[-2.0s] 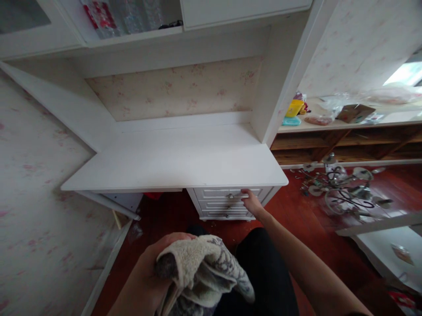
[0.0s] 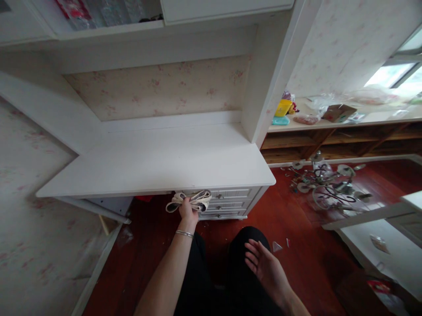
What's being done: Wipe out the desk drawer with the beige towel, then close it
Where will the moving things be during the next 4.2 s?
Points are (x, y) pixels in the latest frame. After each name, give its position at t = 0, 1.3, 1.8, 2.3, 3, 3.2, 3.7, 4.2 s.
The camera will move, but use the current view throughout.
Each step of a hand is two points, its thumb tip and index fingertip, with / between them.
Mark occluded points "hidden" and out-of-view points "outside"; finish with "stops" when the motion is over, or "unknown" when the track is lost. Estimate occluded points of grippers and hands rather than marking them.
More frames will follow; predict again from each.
beige towel: (191, 201) hidden hidden (203, 202) (200, 197) (228, 199) (249, 205) (202, 206)
right hand: (257, 243)/(252, 241) (256, 258)/(255, 260) (257, 260)/(257, 262) unknown

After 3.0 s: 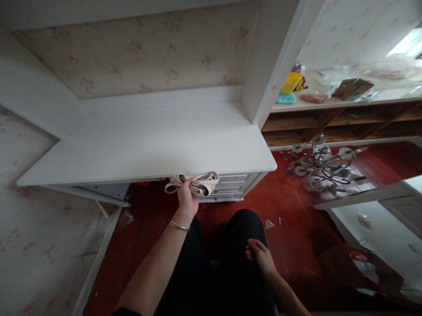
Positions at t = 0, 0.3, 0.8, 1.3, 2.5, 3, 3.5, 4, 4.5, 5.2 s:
beige towel: (195, 184) (224, 186) (246, 191) (198, 192) (202, 146) (203, 149) stops
left hand: (193, 179)/(192, 177) (220, 178)/(221, 175) (245, 183)/(243, 183) (196, 188)/(196, 186) (211, 161)/(213, 150) (160, 154)/(162, 147) (160, 155)/(157, 152) stops

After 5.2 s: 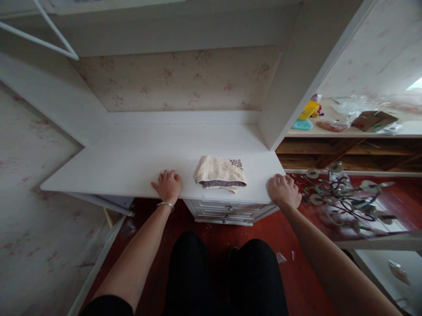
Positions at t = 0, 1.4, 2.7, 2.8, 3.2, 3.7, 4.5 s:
beige towel: (220, 172) (220, 172) (218, 171) (220, 172) (239, 178) stops
left hand: (176, 176)/(175, 172) (176, 176)/(175, 172) (176, 176)/(175, 172) (175, 176)/(175, 173) (175, 181)/(178, 178) (227, 213)/(228, 214) (231, 208)/(233, 216)
right hand: (274, 178)/(276, 175) (273, 178)/(276, 175) (226, 179)/(218, 168) (229, 181)/(220, 170) (248, 191)/(245, 177) stops

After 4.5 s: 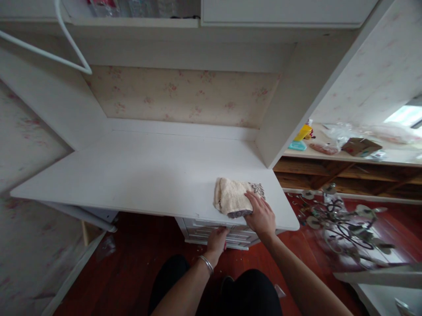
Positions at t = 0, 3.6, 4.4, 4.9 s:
beige towel: (237, 197) (203, 280) (208, 308) hidden
wooden drawer with white front: (224, 226) (230, 293) (232, 297) (237, 301)
left hand: (227, 230)/(229, 239) outside outside outside
right hand: (249, 210)/(246, 194) (216, 315)/(193, 297) outside unknown

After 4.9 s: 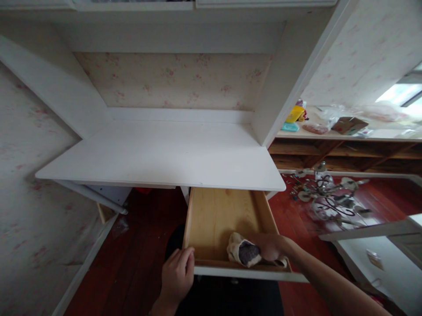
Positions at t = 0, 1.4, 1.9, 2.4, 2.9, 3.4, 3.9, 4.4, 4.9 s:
beige towel: hidden (232, 202) (210, 201) (215, 200) (220, 199) (227, 238) (245, 241) (240, 214) (235, 199)
left hand: (191, 253)/(195, 250) (190, 251)/(195, 249) (189, 253)/(195, 252) (190, 255)/(195, 255) (190, 253)/(195, 253) (189, 256)/(195, 256) (190, 257)/(196, 257) (189, 259)/(192, 267) (187, 258)/(191, 264)

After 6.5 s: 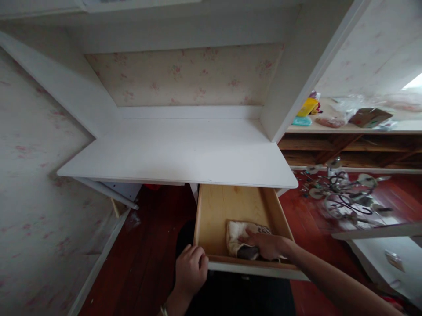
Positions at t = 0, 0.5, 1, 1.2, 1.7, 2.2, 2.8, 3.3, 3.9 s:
beige towel: hidden (255, 234) (235, 207) (227, 197) (220, 195) (235, 195) (250, 214) (243, 237) (221, 206)

